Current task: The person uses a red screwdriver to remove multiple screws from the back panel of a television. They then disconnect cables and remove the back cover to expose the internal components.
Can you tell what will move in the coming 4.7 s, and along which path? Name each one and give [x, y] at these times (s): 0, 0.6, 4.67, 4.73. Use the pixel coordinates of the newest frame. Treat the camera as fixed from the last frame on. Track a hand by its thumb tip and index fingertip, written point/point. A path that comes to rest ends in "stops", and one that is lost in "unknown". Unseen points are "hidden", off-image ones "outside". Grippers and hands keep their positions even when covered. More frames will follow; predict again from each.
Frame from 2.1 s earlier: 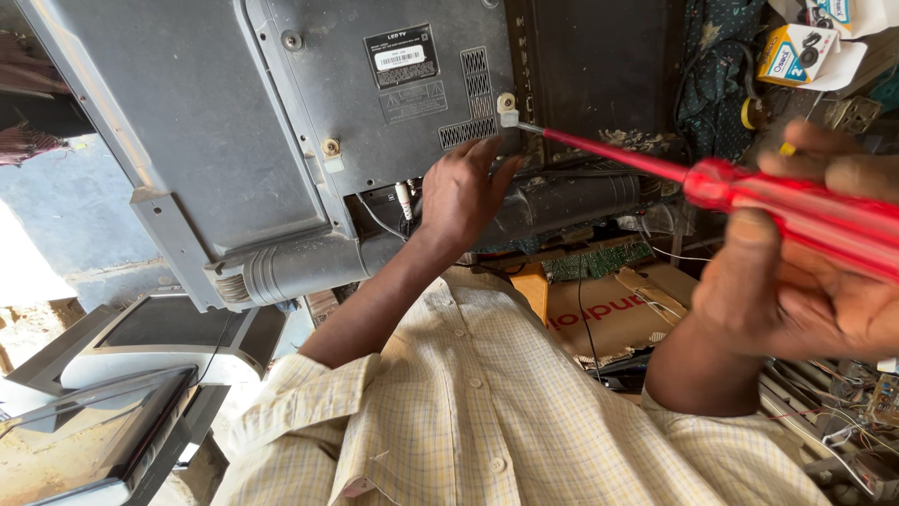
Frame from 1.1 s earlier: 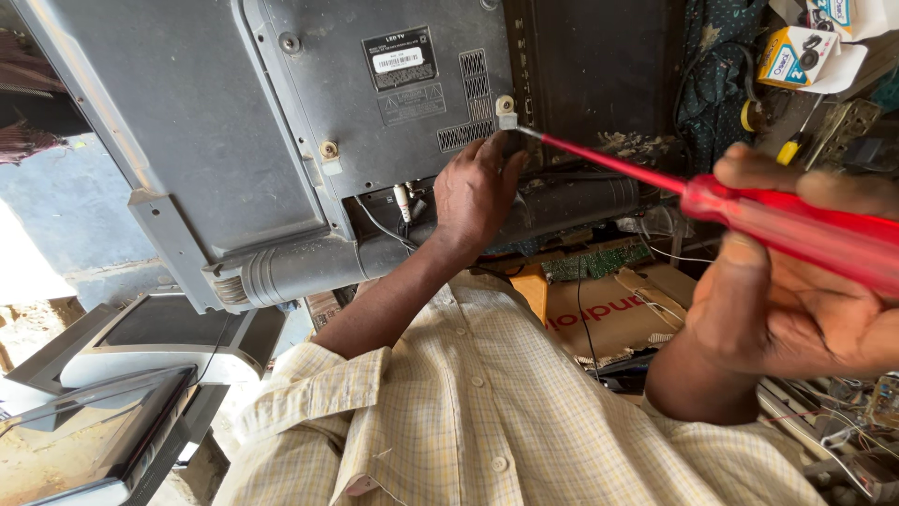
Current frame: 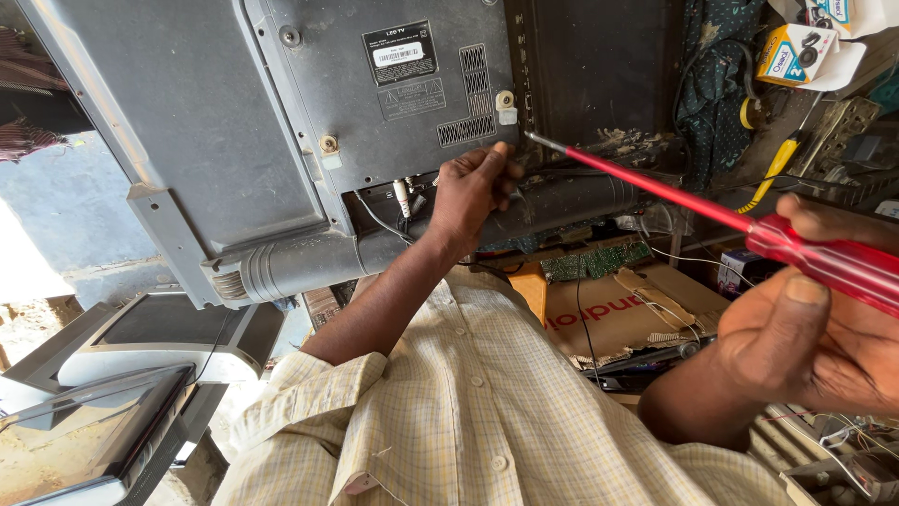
red screwdriver: [766, 235] [727, 229] [725, 65] [725, 65]
grey cable with white plugs: [405, 208] [405, 208] [572, 149] [579, 149]
left hand: [509, 136]/[525, 153] [519, 144]/[543, 108] unknown
right hand: [814, 261]/[836, 236] [693, 175]/[729, 157] [732, 107]/[737, 84] [745, 103]/[752, 75]

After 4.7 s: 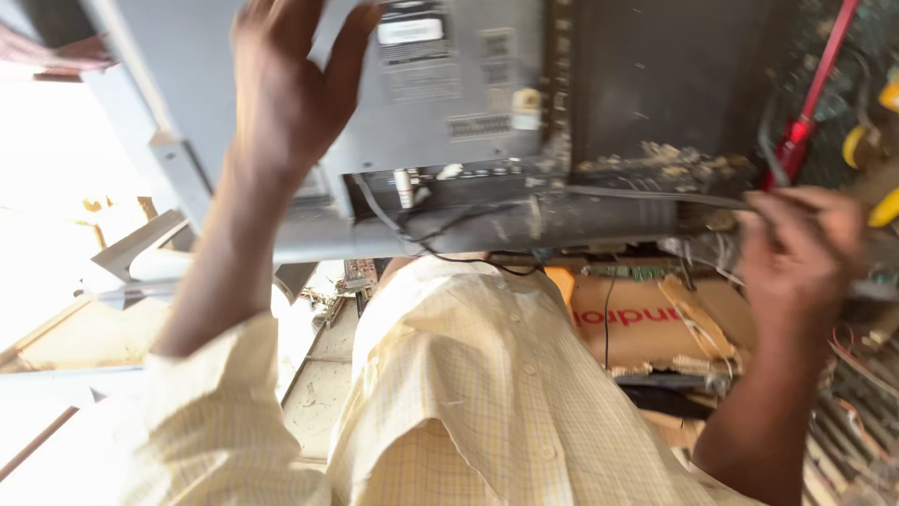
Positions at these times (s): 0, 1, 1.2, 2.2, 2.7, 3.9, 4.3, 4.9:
grey cable with white plugs: [562, 191] [266, 263] [258, 268] [289, 239] [287, 235] [298, 222] [288, 252] [315, 317]
right hand: [743, 197]/[753, 170] [239, 212]/[256, 222] [232, 213]/[247, 230] [271, 209]/[288, 228] [273, 216]/[289, 230] [282, 213]/[306, 227] [263, 243]/[295, 263] [297, 300]/[320, 320]

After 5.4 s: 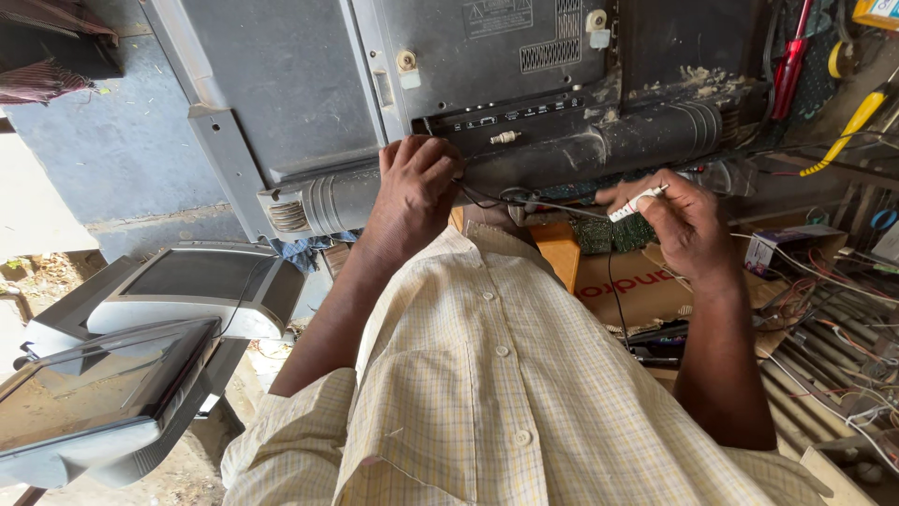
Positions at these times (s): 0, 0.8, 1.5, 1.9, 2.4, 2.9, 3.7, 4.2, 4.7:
grey cable with white plugs: [597, 214] [652, 162] [651, 187] [579, 177] [574, 167] [567, 240] [734, 330] hidden hidden
left hand: [470, 178]/[468, 162] [465, 185]/[473, 180] [530, 225]/[565, 189] [537, 221]/[573, 193] [533, 223]/[549, 201] [550, 212]/[567, 202] [540, 194]/[543, 186] [501, 231]/[498, 176] [377, 233]/[341, 159]
right hand: [626, 179]/[601, 188] [757, 128]/[695, 113] [732, 150]/[692, 153] [642, 164]/[649, 146] [554, 216]/[588, 198] [587, 269]/[579, 259] [782, 382]/[765, 375] unknown

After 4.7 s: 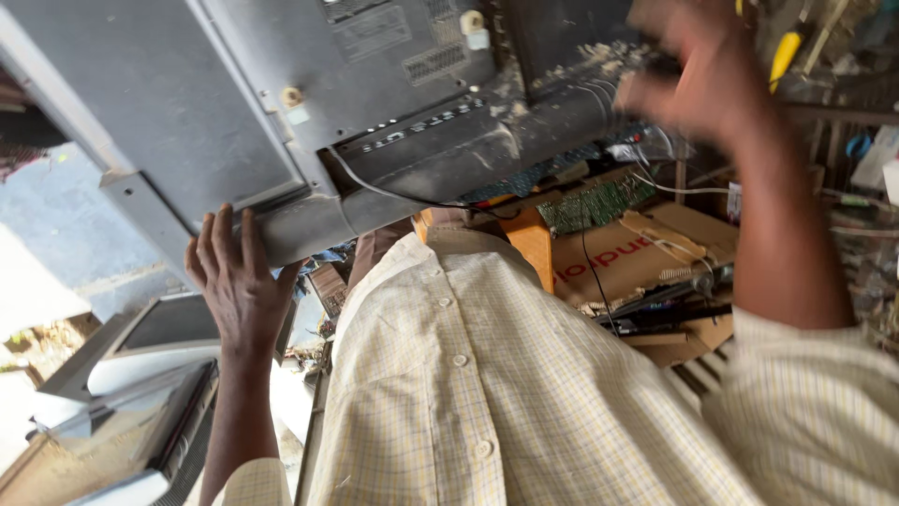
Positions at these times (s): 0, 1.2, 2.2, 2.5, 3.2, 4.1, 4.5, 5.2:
red screwdriver: [657, 123] [657, 123] [657, 123] outside outside outside outside outside
grey plastic TV back cover: [365, 63] [368, 34] outside [342, 18] outside stops
left hand: [308, 259]/[249, 197] [293, 245]/[241, 194] [314, 190]/[261, 142] [317, 188]/[260, 126] [425, 102]/[339, 27] [563, 16]/outside [555, 7]/outside outside
right hand: [580, 82]/outside [568, 127]/[557, 31] [609, 77]/outside outside outside [876, 39]/outside [793, 64]/outside [849, 50]/outside

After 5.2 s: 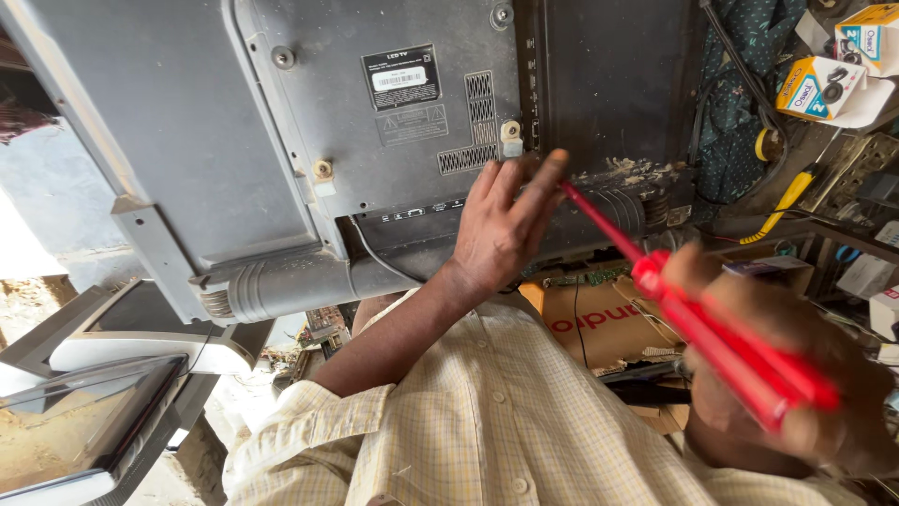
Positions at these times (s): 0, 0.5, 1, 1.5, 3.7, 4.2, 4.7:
red screwdriver: [653, 274] [685, 227] [689, 207] [715, 215] outside outside outside
grey plastic TV back cover: [393, 119] [393, 119] [393, 119] [393, 119] hidden hidden [550, 33]
left hand: [564, 190]/[568, 140] [572, 205]/[614, 154] [588, 180]/[594, 145] [607, 172]/[597, 137] unknown
right hand: [785, 404]/[737, 304] [748, 307]/outside [570, 157]/[605, 144] [604, 154]/[649, 98] outside outside outside

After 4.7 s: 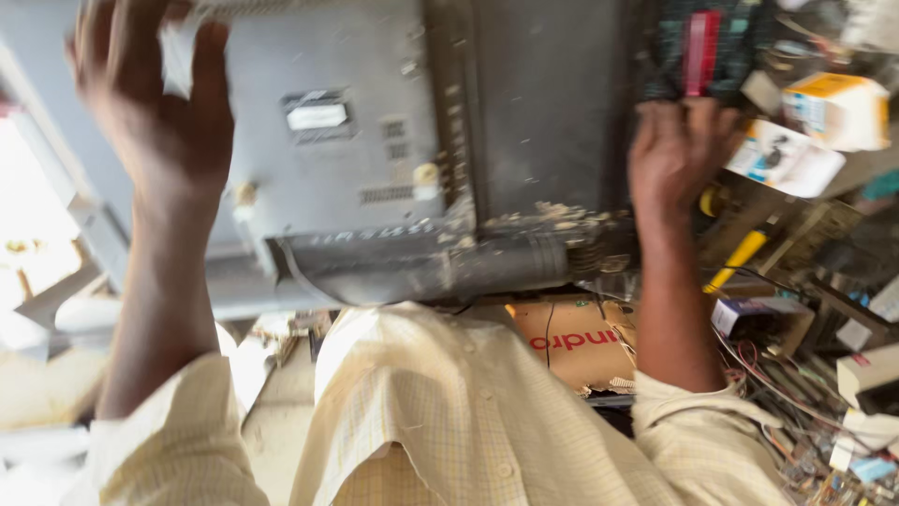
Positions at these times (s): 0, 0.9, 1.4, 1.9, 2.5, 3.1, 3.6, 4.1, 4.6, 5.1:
red screwdriver: [698, 77] [689, 115] stops
grey plastic TV back cover: [330, 134] [227, 235] [203, 252] [168, 264] [246, 204] [357, 177] [353, 321] [351, 316] [374, 373] [366, 375]
left hand: [189, 72]/[152, 17] [168, 350]/[124, 302] [150, 371]/[107, 324] [113, 371]/[59, 337] [90, 304]/[39, 271] unknown
right hand: [651, 53]/[662, 33] [418, 343]/[400, 286] [404, 365]/[384, 306] [423, 357]/[394, 304] [566, 241]/[575, 198] [533, 225]/[536, 199] [472, 293]/[461, 318] [458, 304]/[438, 336] [436, 328]/[421, 331] [458, 309]/[435, 325]

